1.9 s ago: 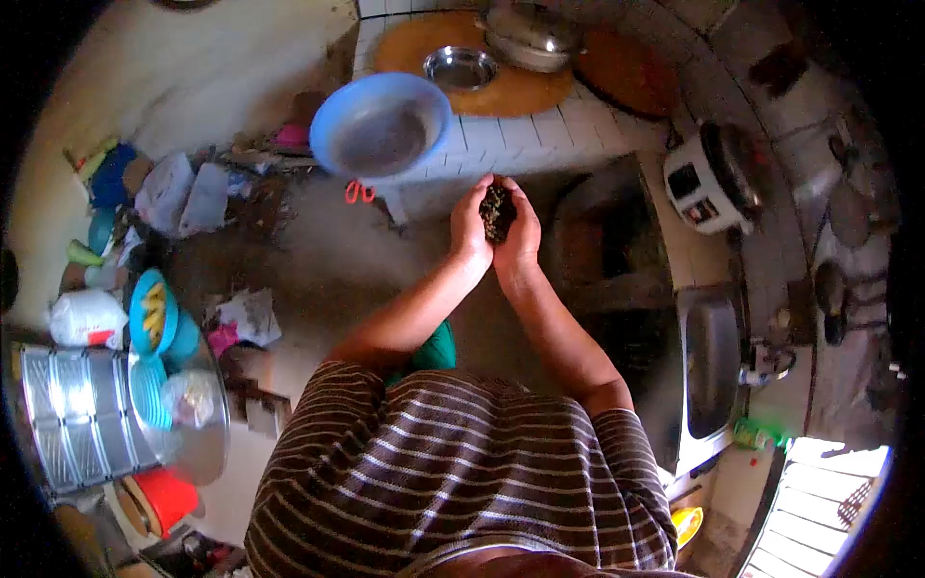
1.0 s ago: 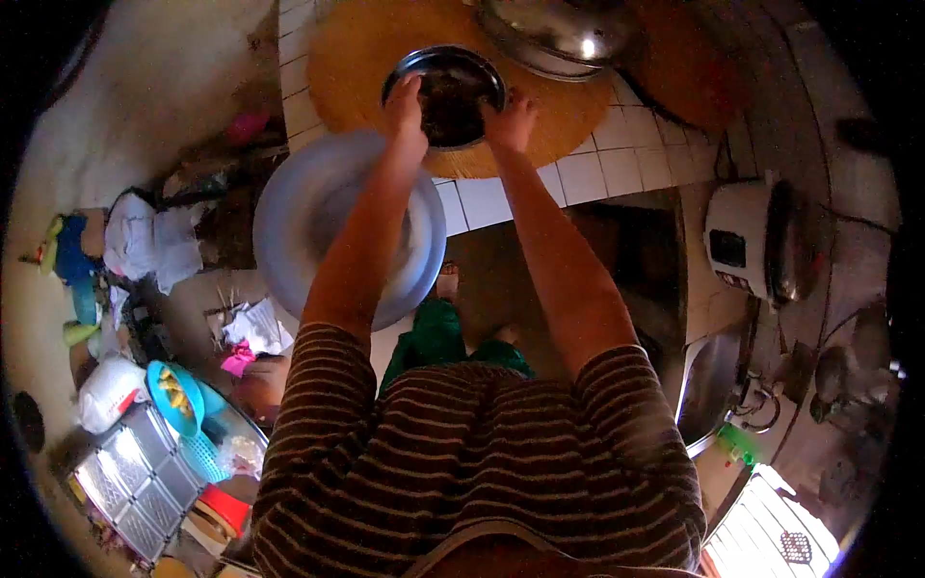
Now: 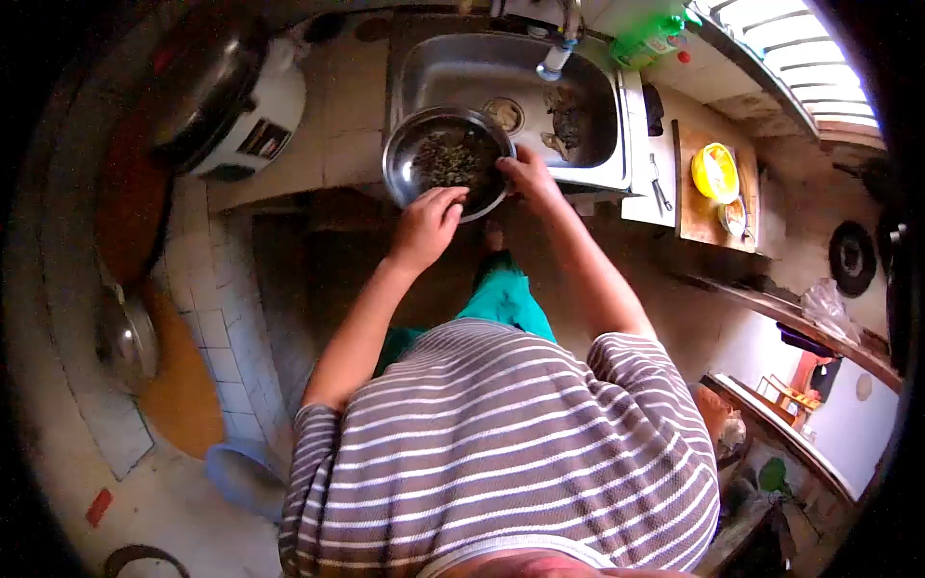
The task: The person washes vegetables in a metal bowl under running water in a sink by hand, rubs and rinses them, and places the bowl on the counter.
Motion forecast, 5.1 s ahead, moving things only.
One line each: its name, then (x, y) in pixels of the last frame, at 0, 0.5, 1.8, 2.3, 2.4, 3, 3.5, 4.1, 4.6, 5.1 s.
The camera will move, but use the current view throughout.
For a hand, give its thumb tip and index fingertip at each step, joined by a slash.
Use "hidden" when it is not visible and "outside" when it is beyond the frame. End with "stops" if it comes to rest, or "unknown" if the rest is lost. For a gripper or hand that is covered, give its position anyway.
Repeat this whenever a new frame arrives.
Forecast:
round stainless steel bowl: (449, 163) (525, 113) (513, 103) (513, 103) (513, 103) (520, 102) (526, 78) stops
handful of chopped dark green vegetables: (448, 160) (523, 118) (515, 106) (516, 112) (516, 113) (516, 119) (509, 115) (515, 111) stops
left hand: (458, 207)/(464, 191) (523, 147)/(520, 142) (535, 69)/(542, 84) (536, 86)/(533, 93) (535, 91)/(534, 100) (495, 113)/(490, 109) (494, 96)/(502, 99) (510, 98)/(520, 105) (516, 89)/(527, 99) (511, 91)/(525, 99)
right hand: (501, 163)/(499, 156) (547, 123)/(550, 115) (538, 85)/(523, 91) (525, 101)/(526, 94) (527, 106)/(526, 101) (535, 102)/(533, 96) (507, 103)/(506, 104) (513, 95)/(513, 92) (527, 85)/(520, 87) (523, 94)/(517, 93)

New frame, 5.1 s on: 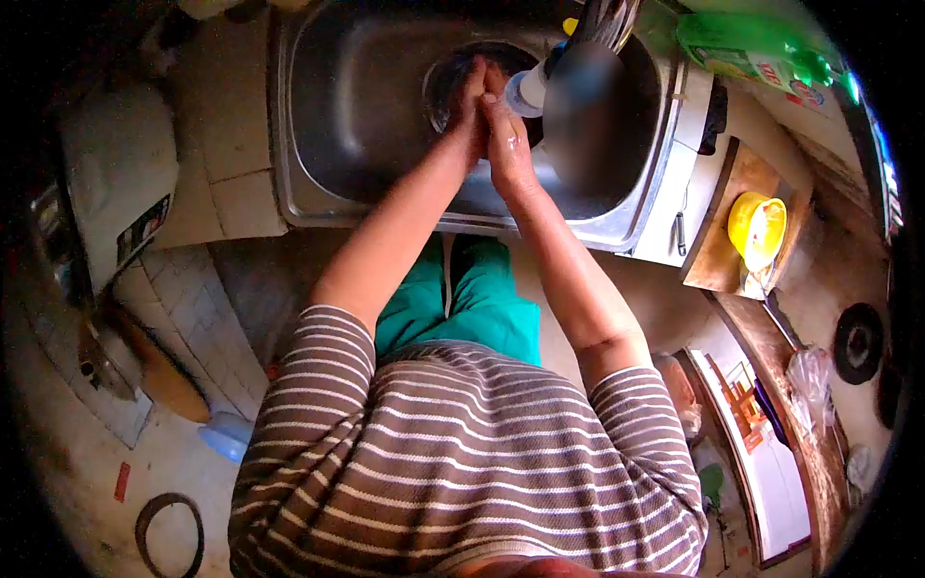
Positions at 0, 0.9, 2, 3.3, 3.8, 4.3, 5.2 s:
left hand: (479, 71)/(505, 83) (467, 62)/(489, 66) (481, 100)/(503, 98) (456, 61)/(466, 58) (464, 72)/(489, 72) (477, 79)/(506, 79) (486, 86)/(498, 85)
right hand: (490, 97)/(488, 79) (483, 64)/(481, 52) (481, 95)/(492, 81) (517, 71)/(518, 58) (476, 86)/(477, 81) (476, 89)/(485, 76) (494, 76)/(496, 68)

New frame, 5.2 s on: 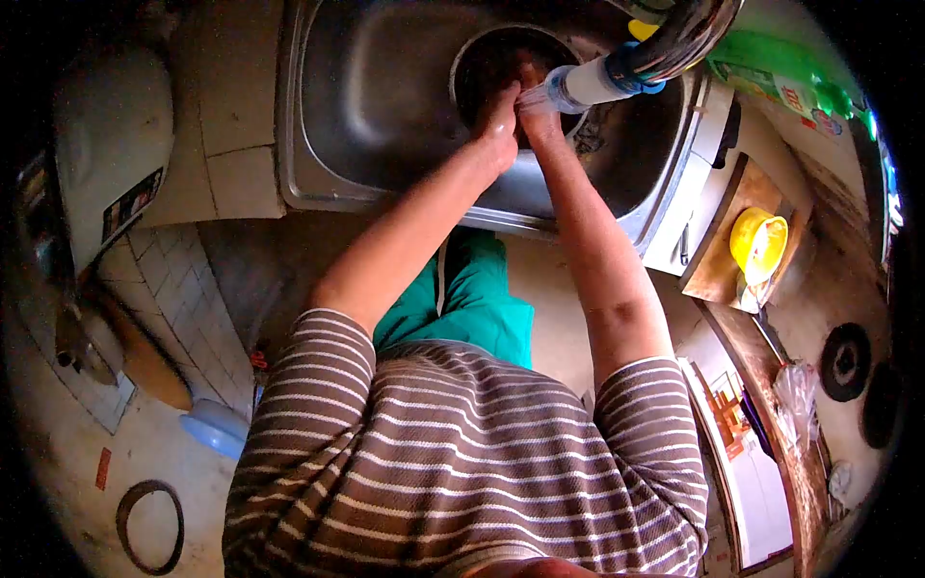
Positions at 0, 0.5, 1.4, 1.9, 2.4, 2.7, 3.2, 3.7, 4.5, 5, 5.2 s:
left hand: (511, 78)/(521, 78) (488, 60)/(506, 63) (504, 71)/(532, 70) (505, 66)/(521, 63) (520, 81)/(527, 81) (476, 94)/(480, 86) (493, 90)/(485, 71) (493, 63)/(511, 67) (484, 70)/(514, 72) (479, 81)/(479, 70) (473, 74)/(478, 68)
right hand: (518, 68)/(518, 61) (499, 75)/(494, 73) (506, 86)/(510, 68) (556, 73)/(541, 69) (560, 72)/(565, 51) outside (592, 46)/(573, 38) (499, 82)/(503, 63) (494, 95)/(501, 69) (507, 97)/(507, 74) (521, 106)/(511, 84)

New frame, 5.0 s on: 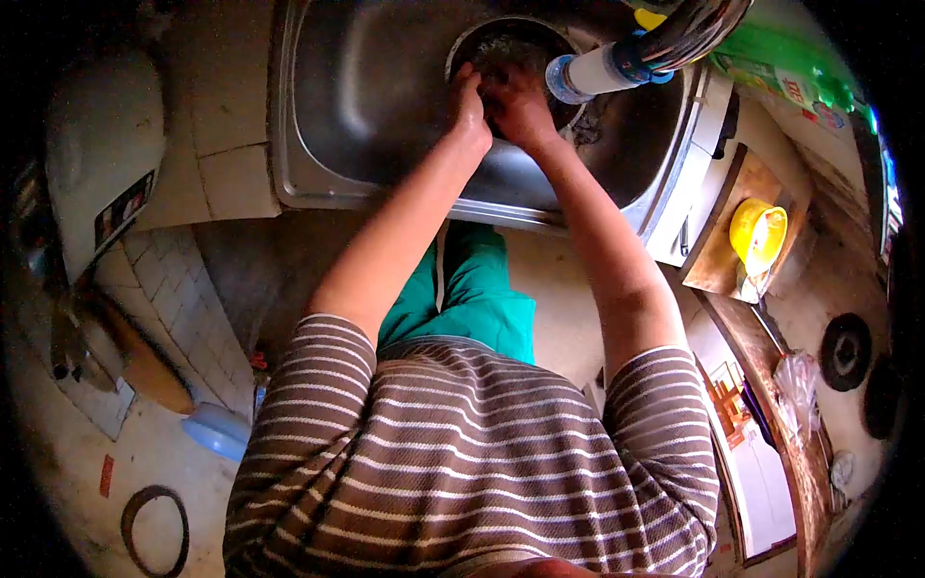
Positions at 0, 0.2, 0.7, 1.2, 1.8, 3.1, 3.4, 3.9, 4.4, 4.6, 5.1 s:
handful of chopped dark green vegetables: (494, 84) (498, 83) (507, 77) (510, 83) (507, 100) (510, 112) (515, 105) (484, 110) (485, 112) (477, 105) (456, 103)
left hand: (475, 73)/(475, 61) (469, 66)/(474, 60) (472, 69)/(476, 61) (499, 112)/(510, 96) (474, 132)/(485, 130) (501, 89)/(506, 94) (504, 80)/(506, 75) (477, 76)/(511, 73) (485, 75)/(505, 80) (470, 65)/(490, 73) (450, 66)/(468, 73)
right hand: (504, 88)/(504, 65) (519, 97)/(508, 75) (504, 130)/(488, 115) (522, 83)/(514, 65) (528, 123)/(513, 113) (513, 96)/(504, 88) (524, 76)/(514, 75) (484, 117)/(488, 83) (503, 110)/(497, 87) (546, 88)/(553, 74) (534, 76)/(534, 58)

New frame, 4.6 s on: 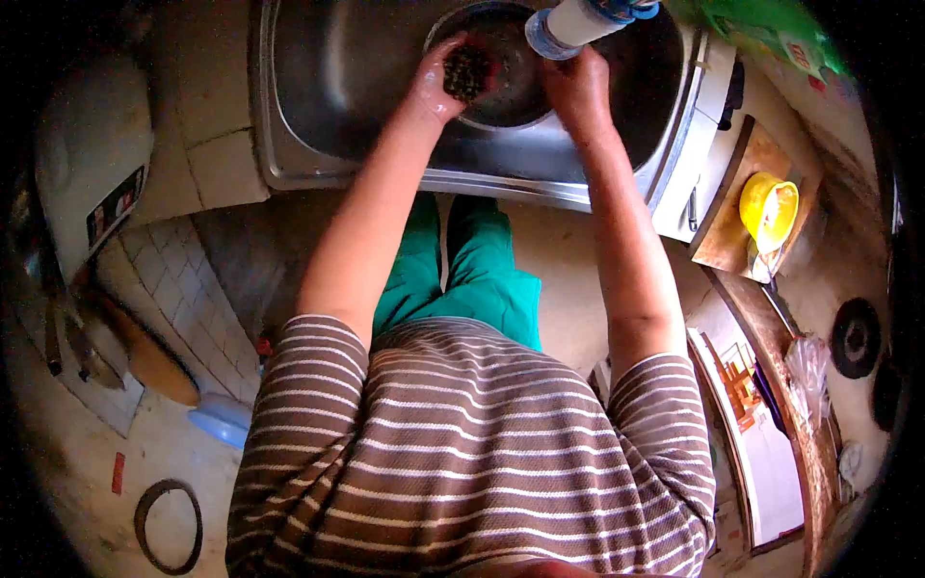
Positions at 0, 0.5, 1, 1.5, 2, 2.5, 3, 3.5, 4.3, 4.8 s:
handful of chopped dark green vegetables: (464, 74) (441, 73) (434, 76) (440, 73) (442, 71) (424, 70) (421, 69) (430, 67) (413, 72) (416, 72)
left hand: (455, 35)/(476, 41) (434, 37)/(453, 42) (426, 42)/(444, 45) (426, 41)/(448, 42) (434, 39)/(457, 44) (414, 39)/(432, 45) (412, 41)/(428, 43) (415, 41)/(436, 43) (400, 45)/(418, 45) (405, 46)/(422, 46)
right hand: (536, 53)/(543, 38) (526, 45)/(525, 27) (470, 89)/(474, 83) (492, 67)/(490, 58) (470, 87)/(459, 68) (513, 67)/(514, 34) (460, 64)/(454, 50) (466, 69)/(467, 54) (510, 74)/(513, 40) (480, 94)/(477, 87)

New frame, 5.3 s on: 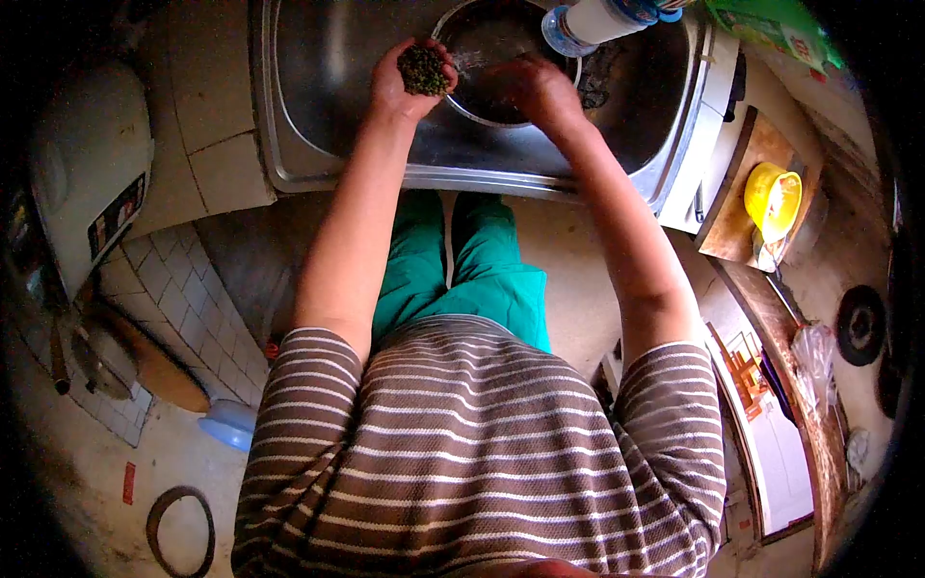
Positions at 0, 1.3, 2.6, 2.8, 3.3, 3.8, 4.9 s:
round stainless steel bowl: (506, 62) (647, 152) (677, 55) (634, 45) (506, 65) stops
handful of chopped dark green vegetables: (423, 69) (515, 99) (405, 106) (390, 109) (424, 92) (482, 63) (489, 78)
left hand: (409, 43)/(425, 43) (506, 43)/(530, 59) unknown
right hand: (513, 85)/(511, 72) (682, 205)/(674, 196) (699, 116)/(735, 93) (662, 109)/(695, 72) outside unknown

